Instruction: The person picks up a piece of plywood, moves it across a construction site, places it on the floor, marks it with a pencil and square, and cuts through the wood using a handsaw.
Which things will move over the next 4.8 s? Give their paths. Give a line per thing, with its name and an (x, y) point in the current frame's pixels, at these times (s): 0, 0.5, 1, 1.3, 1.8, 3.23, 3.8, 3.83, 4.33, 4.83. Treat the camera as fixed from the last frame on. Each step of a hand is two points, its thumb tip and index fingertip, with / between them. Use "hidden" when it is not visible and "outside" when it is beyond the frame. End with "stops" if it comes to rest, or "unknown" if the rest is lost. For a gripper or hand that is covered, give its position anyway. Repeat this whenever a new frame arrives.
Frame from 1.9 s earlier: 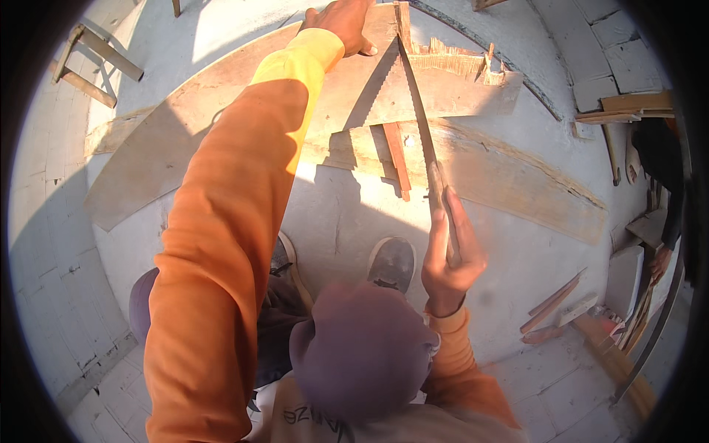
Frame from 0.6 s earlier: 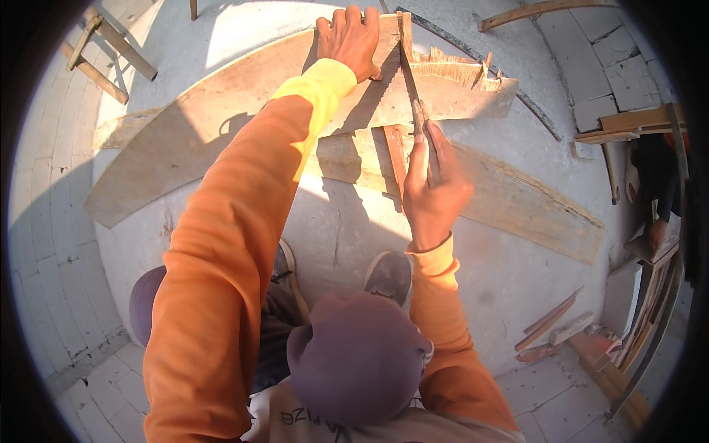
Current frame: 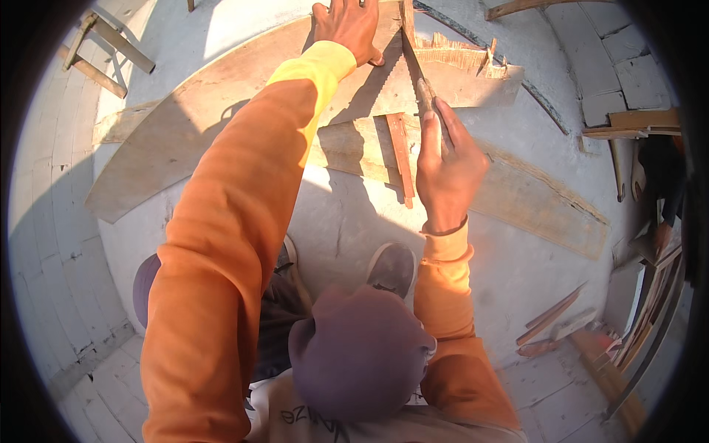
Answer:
handsaw: (422, 89) (413, 97) (412, 125) (415, 106) (417, 87) (414, 104) (416, 180) (416, 186) (422, 184) (420, 182)
curved plywood panel: (211, 111) (208, 112) (204, 113) (208, 108) (208, 109) (201, 106) (193, 116) (196, 116) (194, 116) (197, 110)
left hand: (372, 56)/(360, 1) (364, 58)/outside (361, 55)/outside (367, 55)/outside (369, 56)/outside (364, 53)/outside (355, 55)/(343, 1) (353, 56)/(341, 2) (355, 58)/outside (358, 56)/outside
right hand: (429, 138)/(441, 115) (424, 157)/(434, 134) (425, 190)/(436, 169) (427, 170)/(437, 149) (424, 142)/(434, 120) (423, 140)/(434, 118) (424, 235)/(434, 215) (424, 257)/(434, 237) (431, 273)/(442, 254) (429, 260)/(438, 243)

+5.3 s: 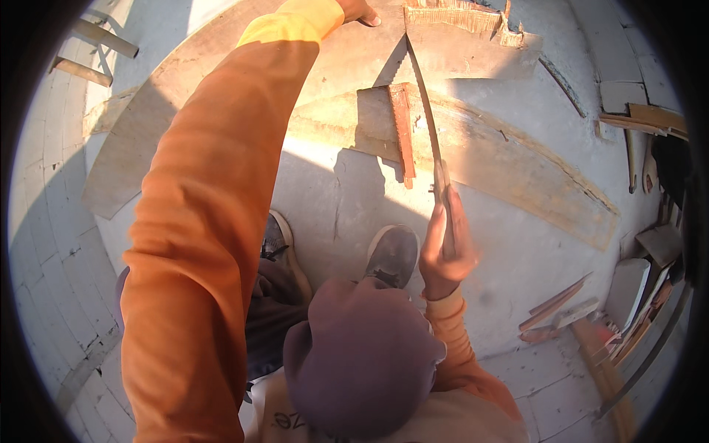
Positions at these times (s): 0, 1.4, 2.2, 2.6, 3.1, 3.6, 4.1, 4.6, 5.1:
handsaw: (434, 138) (427, 111) (427, 156) (427, 165) (427, 124) (429, 116) (424, 145) (428, 177) (426, 147)
curved plywood panel: (179, 83) (175, 83) (171, 88) (169, 89) (173, 79) (168, 82) (170, 78) (178, 76) (192, 74)
right hand: (441, 207)/(454, 187) (431, 162)/(441, 140) (433, 230)/(443, 211) (434, 230)/(444, 213) (433, 174)/(443, 154) (434, 170)/(444, 150) (433, 204)/(443, 186) (431, 252)/(442, 235) (431, 199)/(443, 181)

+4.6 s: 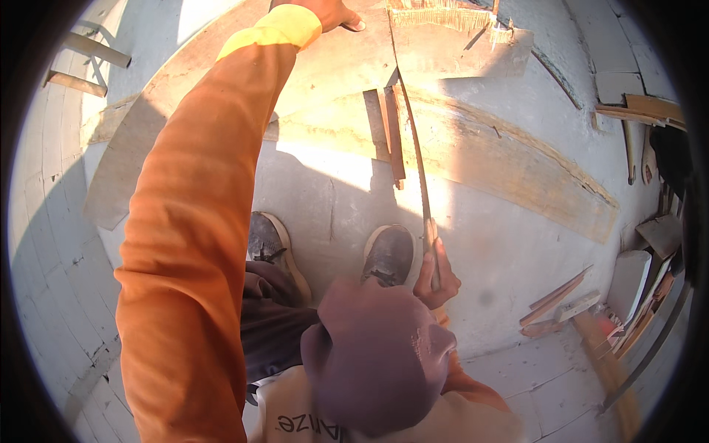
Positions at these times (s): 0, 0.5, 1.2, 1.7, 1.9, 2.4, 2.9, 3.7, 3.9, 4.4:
handsaw: (423, 177) (421, 147) (419, 137) (420, 132) (427, 164) (425, 151) (416, 176) (448, 186) (531, 239) (583, 249)
curved plywood panel: (172, 86) (186, 85) (184, 82) (199, 78) (209, 67) (218, 65) (222, 68) (216, 74) (211, 69) (296, 90)
left hand: (350, 22)/outside (356, 24)/outside (353, 21)/outside (352, 25)/outside (350, 32)/outside (350, 42)/outside (356, 45)/(332, 1) (357, 57)/(338, 6) (353, 44)/outside (334, 35)/outside
right hand: (428, 251)/(438, 235) (427, 198)/(439, 181) (428, 195)/(435, 179) (438, 211)/(444, 196) (441, 244)/(451, 229) (435, 211)/(443, 194) (437, 268)/(445, 252) (451, 303)/(462, 291) (477, 307)/(489, 303) (544, 244)/(551, 240)

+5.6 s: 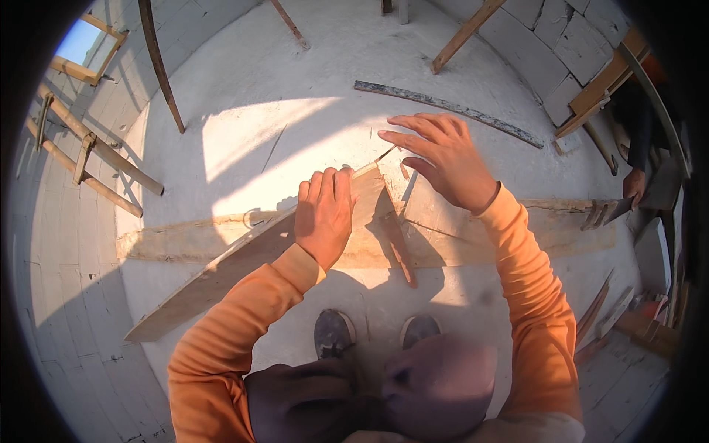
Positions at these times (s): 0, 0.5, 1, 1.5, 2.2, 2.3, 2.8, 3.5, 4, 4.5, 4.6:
curved plywood panel: (260, 255) (239, 261) (203, 300) (201, 285) (192, 299) (189, 305) (164, 304) (159, 306) (150, 336) (163, 335) (173, 341)
thin wood splinter: (385, 153) (337, 138) hidden hidden hidden hidden hidden hidden (425, 135) stops
left hand: (356, 199)/(347, 171) (365, 195)/(356, 174) (390, 195)/(389, 174) (255, 302)/(246, 301) (274, 296)/(279, 280) (275, 301)/(278, 286) (245, 308)/(254, 286) (259, 315)/(283, 294) (241, 367)/(262, 359) (224, 361)/(241, 354) (230, 373)/(249, 370)
right hand: (408, 158)/(395, 143) (335, 114)/(328, 119) (269, 257)/(277, 213) (281, 199)/(289, 182) (294, 187)/(328, 171) (295, 192)/(331, 178) (263, 196)/(299, 188) (245, 223)/(274, 226) (253, 269)/(275, 241) (314, 196)/(330, 183) (329, 194)/(342, 181)

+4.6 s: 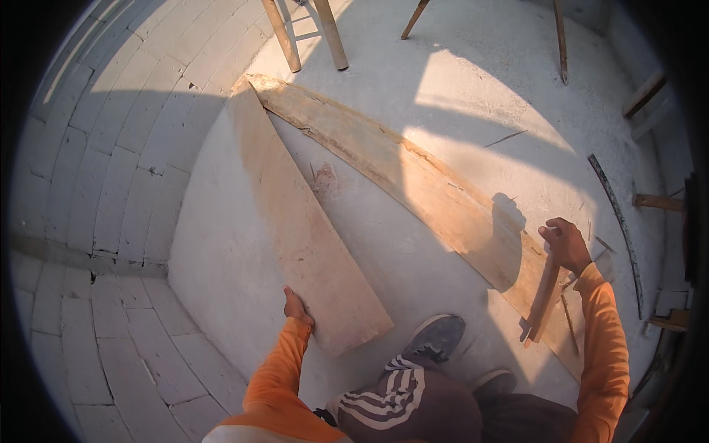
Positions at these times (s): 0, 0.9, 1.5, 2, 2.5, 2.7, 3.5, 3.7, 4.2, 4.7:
curved plywood panel: (301, 233) (266, 242) hidden hidden (308, 230) stops
jagged plywood offcut: (589, 287) (589, 287) (589, 287) (589, 287) (589, 287) (591, 284) (610, 241) (604, 233) stops
reddish wood block: (544, 293) (544, 293) (566, 276) (573, 266) (572, 228) stops
long weathered plywood plank: (487, 238) (487, 238) (487, 238) (487, 238) (487, 238) (487, 238) (487, 238) (498, 274) (483, 245) (498, 244)
left hand: (286, 283)/(302, 291) (260, 327)/(268, 343) (365, 272)/(355, 276) (384, 269)/(373, 272) (337, 278)/(328, 284) (340, 281)/(331, 285) (458, 251)/(459, 252) (463, 251)/(461, 256) (476, 245)/(465, 258) (480, 237)/(461, 240)
right hand: (544, 229)/(552, 226) (607, 277)/(616, 271) (532, 302)/(550, 297) (563, 290)/(569, 285) (573, 245)/(572, 246) (601, 297)/(611, 305) (636, 274)/(631, 274) (610, 294)/(613, 291) (546, 349)/(569, 328) (554, 351)/(572, 334)

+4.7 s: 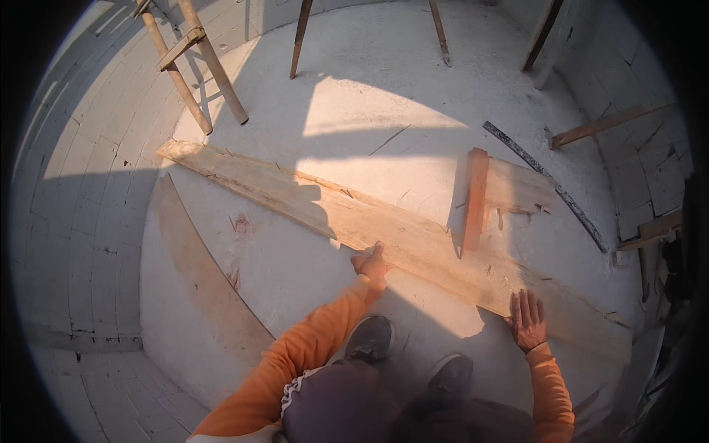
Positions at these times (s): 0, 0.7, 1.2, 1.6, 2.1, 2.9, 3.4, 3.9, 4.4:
long weathered plywood plank: (415, 244) (449, 262) (458, 262) (423, 281) (410, 281) (373, 262) (374, 267) (378, 277) (372, 280)
left hand: (377, 244)/(364, 253) (321, 172)/(321, 188) (323, 172)/(324, 188) (392, 270)/(384, 230) (422, 282)/(405, 250) (303, 206)/(297, 210) (300, 210)/(297, 216) (299, 208)/(290, 214) (289, 216)/(284, 224)
right hand: (504, 320)/(515, 296) (467, 281)/(484, 283) (466, 286)/(483, 290) (472, 309)/(492, 315) (475, 322)/(495, 322) (476, 330)/(498, 334) (475, 332)/(494, 330) (475, 330)/(496, 329) (471, 324)/(493, 324)

